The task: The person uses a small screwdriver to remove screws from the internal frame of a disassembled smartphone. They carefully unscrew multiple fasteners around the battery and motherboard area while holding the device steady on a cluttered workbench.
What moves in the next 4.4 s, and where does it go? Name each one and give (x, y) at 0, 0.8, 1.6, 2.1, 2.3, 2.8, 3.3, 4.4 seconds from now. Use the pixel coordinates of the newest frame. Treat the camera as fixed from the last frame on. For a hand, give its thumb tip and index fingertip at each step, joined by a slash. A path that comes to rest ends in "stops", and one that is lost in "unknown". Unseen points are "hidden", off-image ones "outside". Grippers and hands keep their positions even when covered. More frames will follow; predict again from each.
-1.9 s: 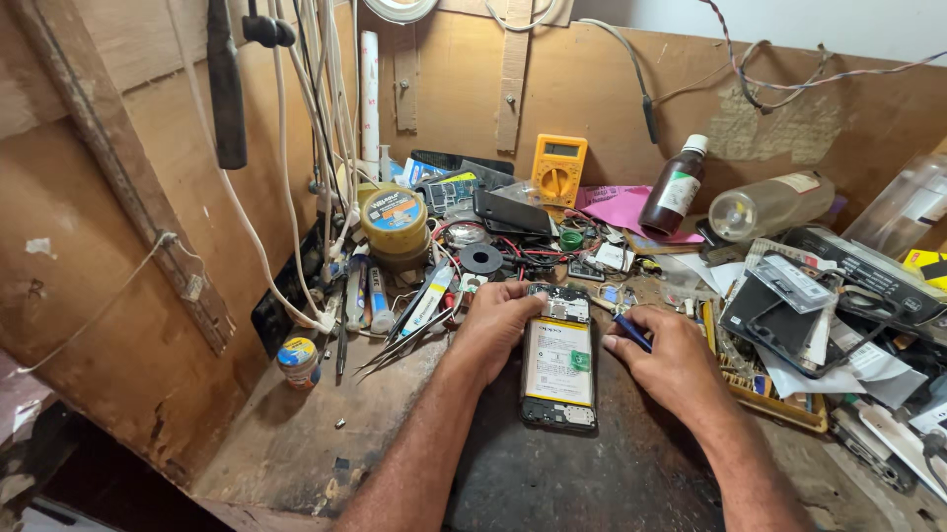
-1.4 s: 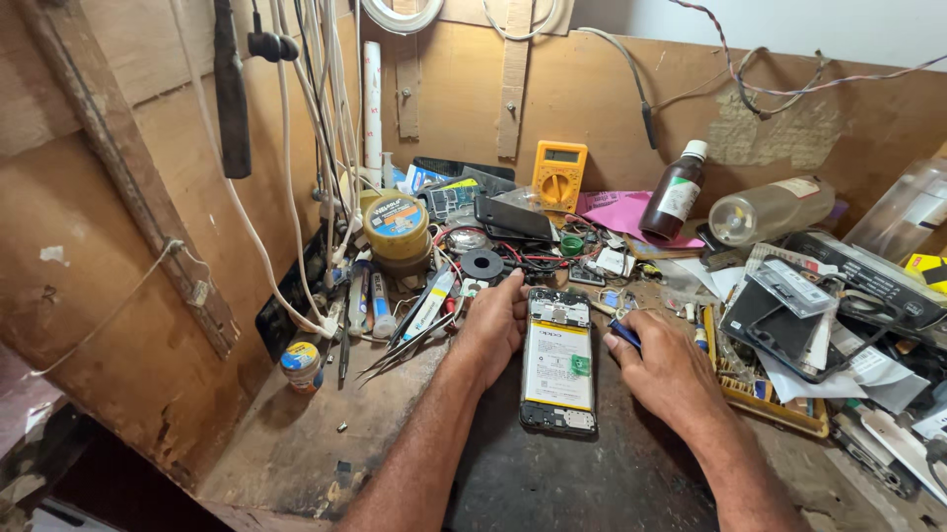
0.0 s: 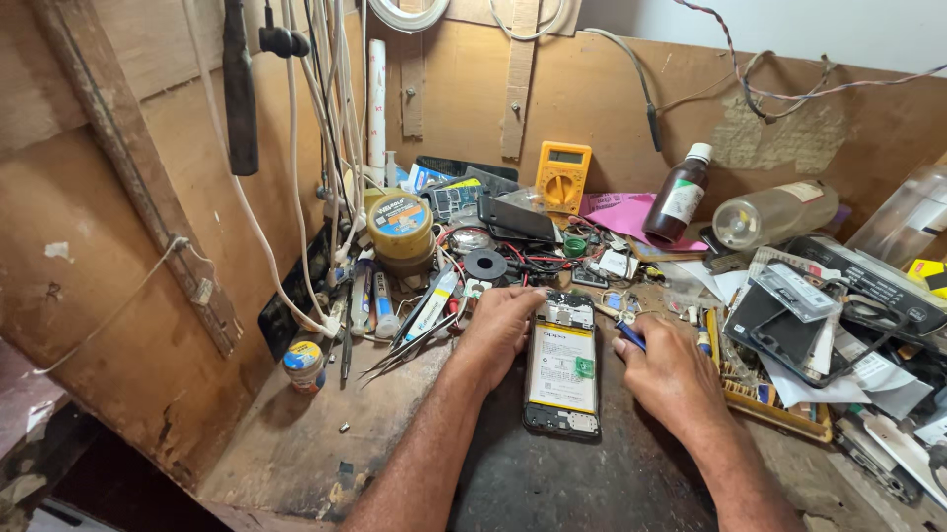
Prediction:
small blue screwdriver: (629, 334) (642, 309) (599, 296) (603, 300) (606, 298) (603, 298) (661, 270) (617, 289)
left hand: (541, 294)/(552, 303) (557, 303)/(561, 300) (568, 321)/(574, 311) (567, 322)/(574, 312) (568, 321)/(575, 315) (566, 322)/(576, 313) (560, 320)/(562, 315) (567, 321)/(566, 311)
right hand: (618, 343)/(637, 340) (615, 309)/(619, 314) (579, 305)/(592, 305) (581, 309)/(585, 304) (584, 304)/(580, 301) (573, 308)/(581, 300) (633, 271)/(638, 252) (618, 282)/(635, 258)

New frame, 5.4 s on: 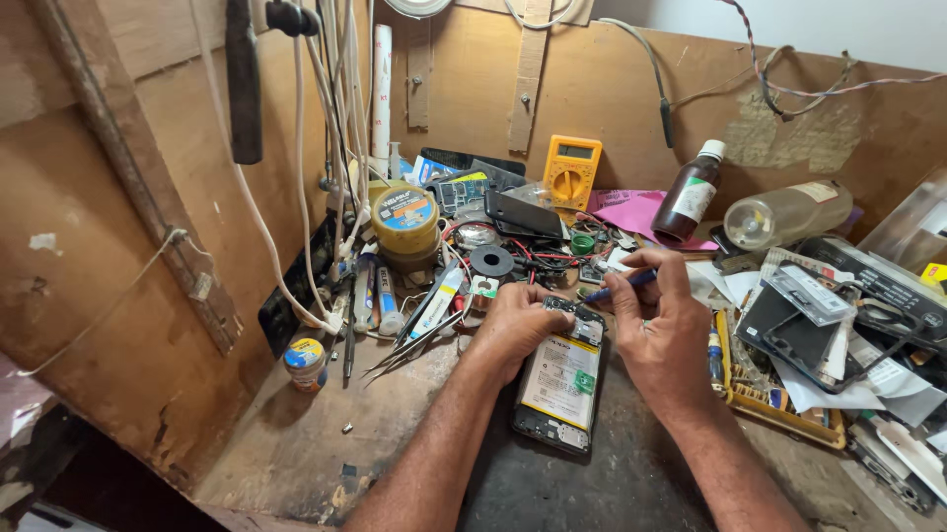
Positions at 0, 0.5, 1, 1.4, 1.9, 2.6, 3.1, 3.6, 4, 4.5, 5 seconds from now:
small blue screwdriver: (617, 288) (610, 269) (613, 260) (612, 265) (612, 263) (612, 259) (610, 263) (603, 262) (605, 264) (656, 288) (621, 304)
left hand: (572, 322)/(569, 314) (570, 322)/(570, 312) (573, 319)/(574, 312) (571, 322)/(572, 311) (572, 323)/(575, 311) (571, 322)/(574, 312) (571, 320)/(569, 307) (567, 323)/(560, 302) (568, 321)/(562, 301) (540, 279)/(559, 294) (515, 268)/(554, 285)
right hand: (608, 279)/(630, 263) (593, 272)/(607, 257) (586, 260)/(620, 249) (583, 267)/(616, 247) (585, 272)/(608, 247) (587, 270)/(608, 243) (582, 264)/(619, 244) (579, 273)/(599, 245) (573, 268)/(612, 250) (643, 278)/(677, 257) (608, 299)/(634, 271)

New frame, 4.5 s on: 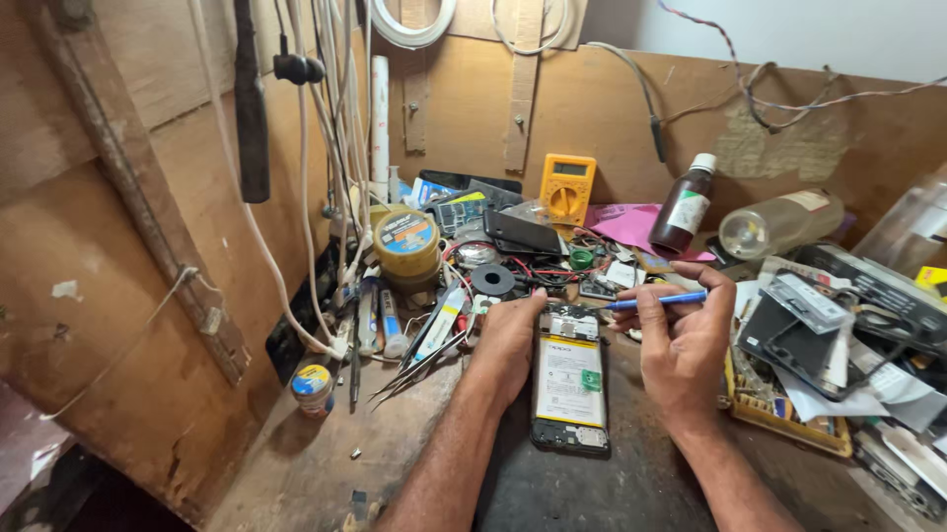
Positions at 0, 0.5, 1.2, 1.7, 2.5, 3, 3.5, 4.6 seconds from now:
opened smartphone with exposed battery: (570, 378) (565, 378) (567, 376) (568, 376) (521, 311) (501, 300) (487, 293) (537, 312)
small blue screwdriver: (656, 300) (622, 317) (618, 319) (615, 320) (741, 290) (709, 316) (596, 315) (607, 299)
left hand: (541, 294)/(560, 308) (516, 284)/(555, 299) (534, 292)/(563, 302) (536, 292)/(566, 301) (509, 282)/(513, 262) (483, 268)/(485, 252) (462, 263)/(460, 253) (526, 277)/(517, 261)
right hand: (642, 291)/(674, 269) (609, 312)/(633, 284) (604, 314)/(628, 287) (601, 316)/(626, 289) (717, 279)/(719, 289) (687, 322)/(693, 325) (584, 323)/(588, 314) (586, 305)/(602, 314)

